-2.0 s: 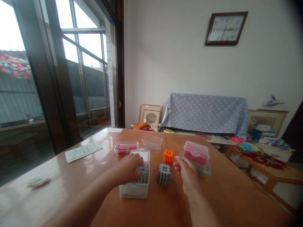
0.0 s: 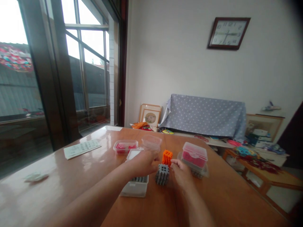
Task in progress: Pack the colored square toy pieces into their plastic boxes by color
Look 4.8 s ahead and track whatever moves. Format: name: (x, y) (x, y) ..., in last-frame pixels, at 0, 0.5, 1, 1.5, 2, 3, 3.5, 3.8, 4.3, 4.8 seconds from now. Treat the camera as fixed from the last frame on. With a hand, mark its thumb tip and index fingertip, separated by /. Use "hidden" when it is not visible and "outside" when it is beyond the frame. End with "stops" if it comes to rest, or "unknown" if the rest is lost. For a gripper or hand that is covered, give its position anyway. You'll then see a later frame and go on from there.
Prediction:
grey square toy piece: (163, 168) (164, 168) (158, 162) (132, 167) stops
left hand: (156, 168)/(159, 163) (164, 176)/(166, 167) (157, 168)/(159, 159) (132, 174)/(134, 166) (129, 176)/(133, 167) (127, 168)/(130, 164) (128, 155)/(130, 157) (127, 157)/(129, 159) (128, 158)/(129, 161) (128, 159)/(129, 161)
right hand: (172, 163)/(170, 161) (173, 160)/(170, 161) (174, 160)/(171, 161) (171, 161)/(169, 162) (171, 161)/(169, 163) (172, 161)/(169, 162) (167, 167)/(167, 161) (165, 175)/(165, 163) (163, 171)/(165, 162) (164, 166)/(165, 164)

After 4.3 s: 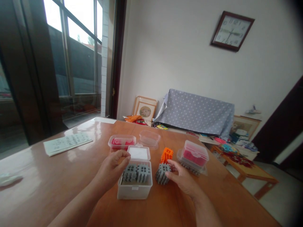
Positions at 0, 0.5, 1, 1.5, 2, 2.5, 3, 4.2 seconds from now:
grey square toy piece: (165, 168) (164, 168) (165, 169) (165, 169) (165, 169) (164, 167) (143, 180) (142, 184)
left hand: (129, 158)/(129, 160) (129, 159)/(130, 161) (129, 159)/(130, 161) (129, 158)/(129, 161) (129, 159)/(129, 161) (130, 159)/(130, 162) (135, 172)/(138, 172) (135, 190)/(140, 189)
right hand: (167, 172)/(167, 161) (168, 166)/(166, 162) (166, 170)/(166, 162) (167, 171)/(166, 161) (167, 173)/(167, 164) (166, 166)/(167, 161) (148, 178)/(146, 176) (150, 183)/(146, 184)

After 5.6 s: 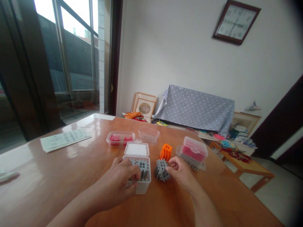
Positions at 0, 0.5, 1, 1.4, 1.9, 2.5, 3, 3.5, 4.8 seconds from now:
grey square toy piece: (162, 167) (167, 181) (167, 178) (146, 165) (141, 178) (139, 178) (140, 179) hidden hidden
left hand: (131, 185)/(136, 185) (132, 184)/(136, 184) (132, 186)/(137, 184) (132, 189)/(137, 186) (128, 183)/(131, 183) (126, 179)/(133, 178) (129, 179)/(131, 184) (130, 173)/(131, 177) (133, 168)/(132, 171)
right hand: (168, 168)/(169, 166) (170, 176)/(172, 175) (172, 177)/(174, 175) (154, 168)/(152, 168) (148, 175)/(145, 176) (148, 177)/(144, 177) (150, 177)/(144, 180) (175, 157)/(171, 157) (160, 165)/(166, 158)

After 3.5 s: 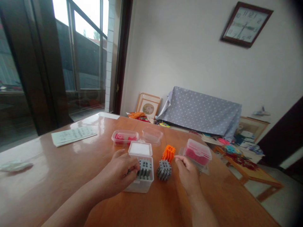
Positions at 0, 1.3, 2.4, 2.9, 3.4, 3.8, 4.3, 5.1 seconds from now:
grey square toy piece: (165, 166) (166, 165) (165, 170) (148, 176) (145, 176) (144, 177) hidden hidden
left hand: (135, 171)/(135, 174) (138, 166)/(136, 169) (134, 169)/(134, 171) (138, 174)/(135, 183) (136, 172)/(136, 179) (137, 175)/(137, 181) (136, 174)/(136, 180) (131, 158)/(132, 163)
right hand: (178, 158)/(174, 158) (163, 165)/(169, 158) (162, 165)/(165, 152) (160, 168)/(153, 167) (156, 171)/(150, 174) (154, 172)/(148, 175) (165, 163)/(159, 165) (160, 166)/(166, 162)

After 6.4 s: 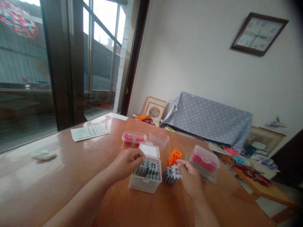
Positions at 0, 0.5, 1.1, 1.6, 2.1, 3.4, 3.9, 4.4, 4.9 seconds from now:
grey square toy piece: (176, 172) (145, 165) (143, 172) (143, 174) (143, 174) hidden hidden hidden hidden
grey square toy piece: (169, 173) (169, 173) (169, 173) (169, 173) (169, 173) (172, 172) (175, 172) (157, 162) (142, 172)
left hand: (143, 158)/(142, 163) (139, 155)/(139, 158) (136, 166)/(141, 167) (135, 170)/(138, 174) (134, 172)/(135, 177) (136, 170)/(138, 175) (135, 172)/(138, 175) (135, 166)/(140, 166) (134, 158)/(139, 157)
right hand: (180, 164)/(176, 162) (152, 166)/(152, 163) (150, 172)/(147, 171) (148, 177)/(143, 176) (151, 175)/(146, 176) (171, 169)/(173, 168) (177, 164)/(175, 164) (165, 163)/(164, 159) (149, 170)/(147, 167)

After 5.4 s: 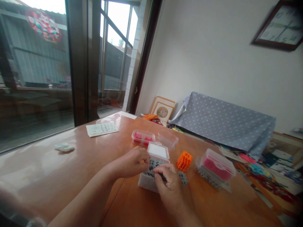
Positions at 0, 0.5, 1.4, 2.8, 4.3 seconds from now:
grey square toy piece: (183, 178) (183, 176) (183, 174) (173, 166) (158, 173)
left hand: (148, 166)/(147, 170) (146, 169)/(148, 174) (147, 163)/(150, 165) (158, 164)/(159, 160) (146, 167)/(148, 169)
right hand: (159, 175)/(154, 173) (171, 170)/(165, 168) (176, 175)/(181, 171) (172, 166)/(170, 161) (159, 175)/(155, 171)

